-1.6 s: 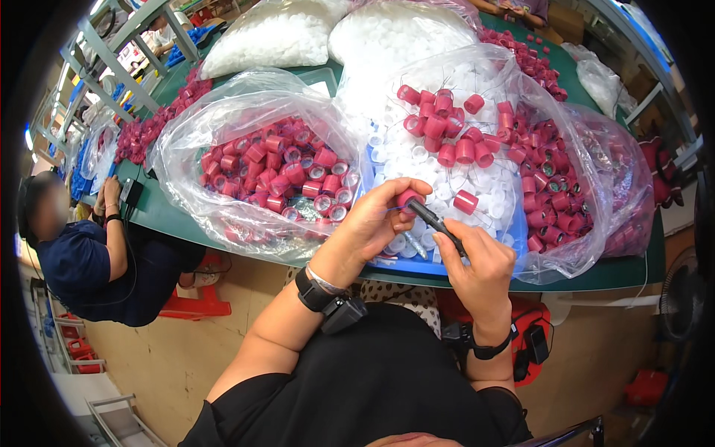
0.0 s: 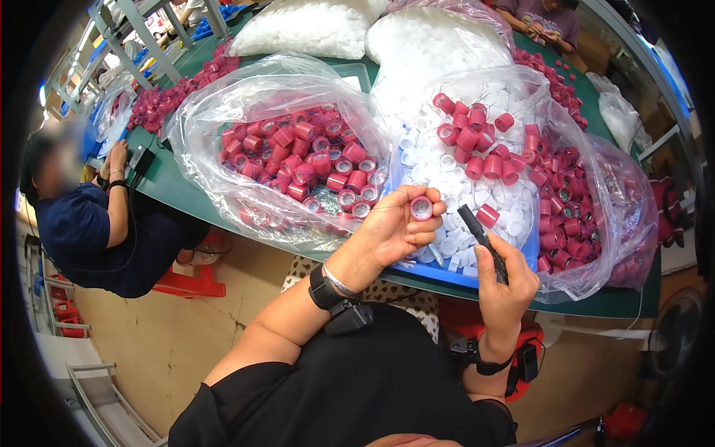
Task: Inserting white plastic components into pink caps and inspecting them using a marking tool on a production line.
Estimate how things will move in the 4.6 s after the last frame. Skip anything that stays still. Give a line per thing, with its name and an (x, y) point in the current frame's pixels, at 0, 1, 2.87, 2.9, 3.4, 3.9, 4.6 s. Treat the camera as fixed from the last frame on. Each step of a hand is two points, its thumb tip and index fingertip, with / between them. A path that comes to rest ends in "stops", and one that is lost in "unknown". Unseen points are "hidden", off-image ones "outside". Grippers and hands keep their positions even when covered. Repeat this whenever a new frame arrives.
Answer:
black marking tool: (483, 240) (482, 244) (465, 245) (463, 245) (458, 245) (451, 239) (495, 242)
pink cap: (421, 208) (431, 223) hidden hidden hidden hidden hidden
pink cap: (487, 216) (487, 216) (432, 212) (431, 213) (437, 216) (434, 212) (423, 210)
left hand: (419, 186)/(435, 198) (436, 196)/(452, 219) (428, 190)/(455, 203) (429, 189)/(455, 203) (436, 195)/(456, 209) (435, 192)/(447, 205) (423, 190)/(437, 201)
right hand: (480, 248)/(494, 237) (479, 255)/(494, 242) (466, 256)/(481, 246) (464, 256)/(478, 246) (458, 254)/(469, 245) (448, 242)/(458, 235) (493, 249)/(506, 240)

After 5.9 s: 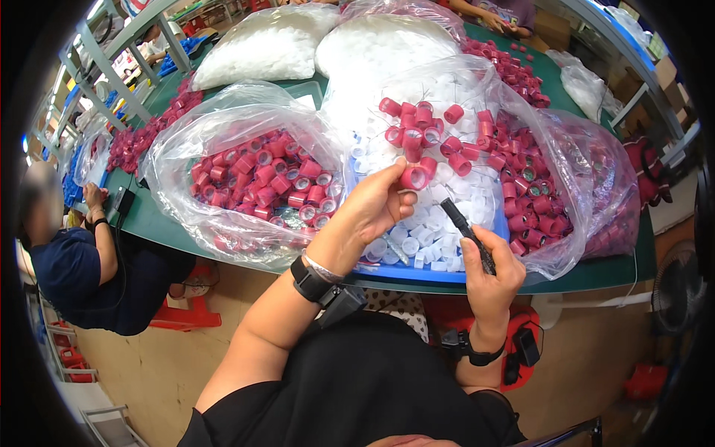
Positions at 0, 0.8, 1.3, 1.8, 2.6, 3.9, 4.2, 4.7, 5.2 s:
black marking tool: (467, 232) (429, 236) (415, 233) (445, 237) (480, 223) (430, 231) (431, 234) (421, 227) (466, 228)
pink cap: (414, 178) (407, 207) (404, 205) (387, 207) hidden hidden hidden hidden hidden
pink cap: (428, 167) (428, 167) (428, 167) (428, 167) (418, 164) (401, 202) (410, 203) (393, 200) (381, 201)
left hand: (403, 157)/(420, 170) (404, 181)/(418, 205) (396, 181)/(409, 201) (385, 181)/(399, 196) (425, 162)/(426, 150) (397, 178)/(418, 192) (408, 185)/(425, 195) (389, 181)/(409, 189) (385, 185)/(409, 192)
right hand: (465, 241)/(478, 231) (429, 241)/(439, 233) (413, 237)/(422, 227) (442, 247)/(454, 236) (478, 232)/(489, 223) (430, 241)/(441, 231) (426, 235)/(437, 227) (423, 234)/(433, 226) (463, 237)/(474, 229)

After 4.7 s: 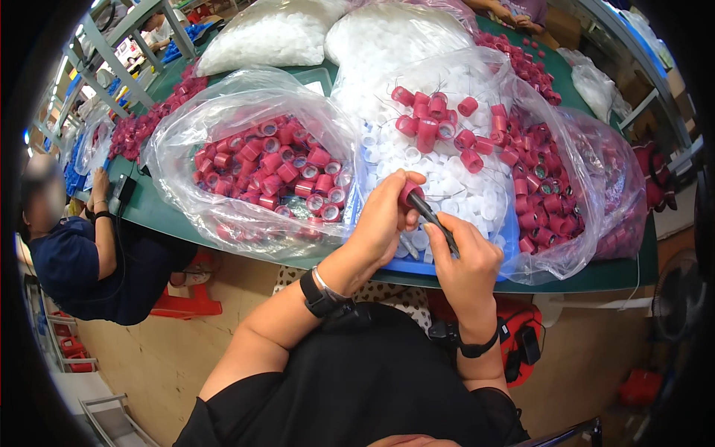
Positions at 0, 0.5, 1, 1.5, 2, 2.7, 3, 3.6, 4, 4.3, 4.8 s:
black marking tool: (433, 221) (478, 224) (468, 227) (495, 221) (512, 212) (470, 224) (450, 225) (442, 219) (440, 219) (433, 219) (469, 224)
pink cap: (471, 161) (471, 161) (471, 161) (471, 161) (447, 159) (414, 157) (410, 174) (424, 192) (409, 183) (404, 181) (405, 190)
left hand: (401, 173)/(421, 182) (396, 176)/(421, 184) (393, 175)/(420, 181) (328, 114)/(375, 113) (492, 158)/(476, 154) (403, 144)/(407, 151) (401, 157)/(426, 165) (421, 172)/(434, 180) (419, 175)/(426, 180) (416, 173)/(421, 176) (397, 171)/(420, 180)
right hand: (435, 228)/(445, 221) (475, 232)/(487, 225) (467, 237)/(480, 225) (489, 232)/(503, 223) (514, 226)/(519, 214) (467, 236)/(478, 225) (447, 236)/(460, 224) (438, 222)/(448, 212) (432, 220)/(442, 212) (428, 218)/(438, 209) (466, 233)/(478, 223)

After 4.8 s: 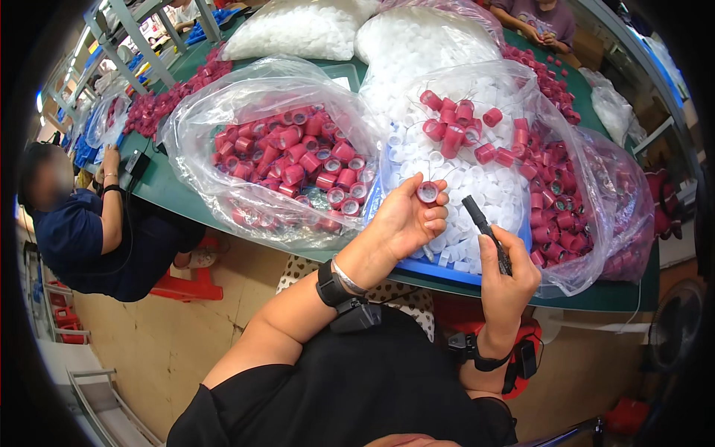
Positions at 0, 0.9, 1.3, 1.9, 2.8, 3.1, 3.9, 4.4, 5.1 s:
black marking tool: (486, 231) (524, 226) (528, 227) (468, 242) (446, 229) (442, 223) (492, 229) (496, 231) (451, 240)
pink cap: (485, 153) hidden hidden (420, 194) (430, 209) (423, 202) hidden hidden hidden
pink cap: (433, 130) (433, 130) (433, 130) (433, 130) (433, 130) (433, 130) (433, 130) (442, 132) (420, 200)
left hand: (419, 174)/(441, 185) (503, 165)/(499, 149) (496, 154)/(498, 142) (415, 165)/(434, 187) (429, 185)/(436, 206) (420, 177)/(431, 195) (390, 123)/(386, 105) (453, 143)/(441, 122) (412, 182)/(438, 190)
right hand: (483, 240)/(495, 231) (520, 234)/(528, 226) (528, 238)/(533, 228) (469, 251)/(480, 240) (446, 236)/(454, 228) (444, 236)/(456, 225) (489, 237)/(503, 231) (492, 240)/(506, 234) (450, 251)/(466, 240)

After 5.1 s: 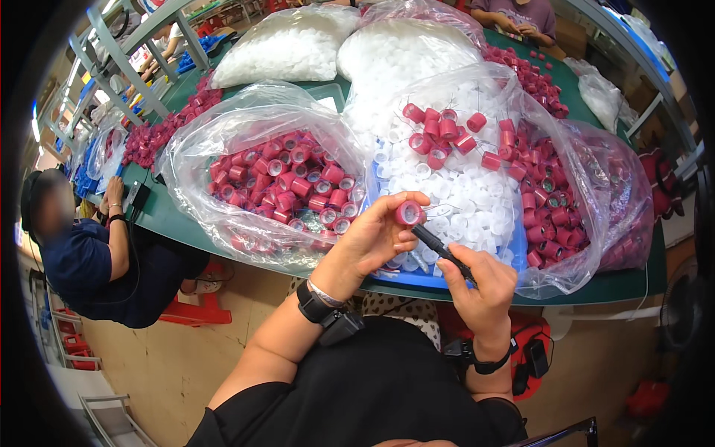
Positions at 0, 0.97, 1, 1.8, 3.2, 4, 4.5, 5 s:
black marking tool: (441, 250) (445, 251) (444, 250) (483, 233) (465, 235) (446, 238) (442, 238) (470, 237)
pink cap: (409, 213) hidden hidden (386, 211) hidden hidden hidden hidden
pink cap: (438, 155) (438, 155) (438, 155) (438, 155) (412, 192) (424, 210) (412, 207) (400, 204)
left hand: (400, 197)/(426, 202) (427, 215)/(424, 232) (425, 213)/(422, 231) (376, 185)/(395, 205) (405, 174)/(428, 182) (420, 192)/(432, 203) (422, 206)/(421, 211) (394, 187)/(411, 202)
right hand: (442, 261)/(456, 249) (441, 255)/(452, 245) (440, 255)/(450, 245) (483, 247)/(491, 230) (471, 247)/(477, 233) (449, 245)/(454, 231) (441, 245)/(448, 234) (470, 245)/(480, 234)

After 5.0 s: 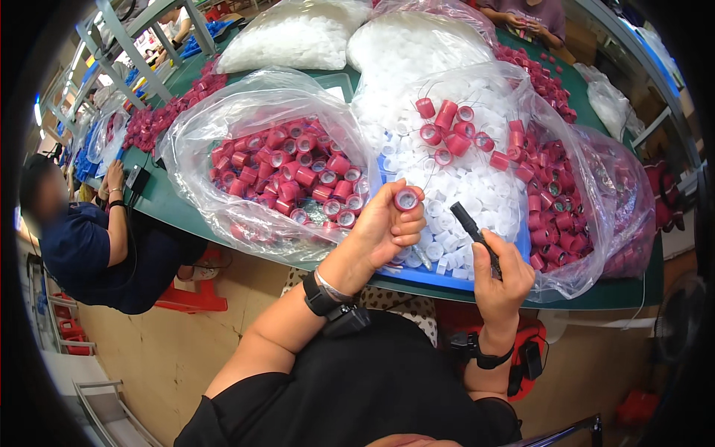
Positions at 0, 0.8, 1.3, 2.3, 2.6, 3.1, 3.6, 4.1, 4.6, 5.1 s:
black marking tool: (476, 236) (484, 228) (482, 231) (474, 233) (476, 239) (464, 235) (474, 242) (455, 232) (474, 231) (488, 218)
pink cap: (442, 158) (442, 158) (438, 150) (444, 191) (456, 202) (440, 203) (452, 212) (432, 199) (424, 200) (406, 180)
left hand: (400, 181)/(417, 198) (442, 162)/(439, 146) (439, 160)/(436, 142) (432, 180)/(443, 185) (450, 197)/(457, 195) (429, 184)/(444, 195) (444, 199)/(460, 203) (417, 181)/(440, 191) (407, 182)/(438, 193) (393, 156)/(413, 163)
right hand: (475, 244)/(486, 233) (484, 238)/(493, 229) (483, 239)/(491, 231) (474, 242)/(483, 234) (476, 245)/(484, 236) (466, 242)/(475, 234) (474, 243)/(477, 238) (458, 239)/(466, 231) (472, 240)/(480, 232) (494, 231)/(496, 219)

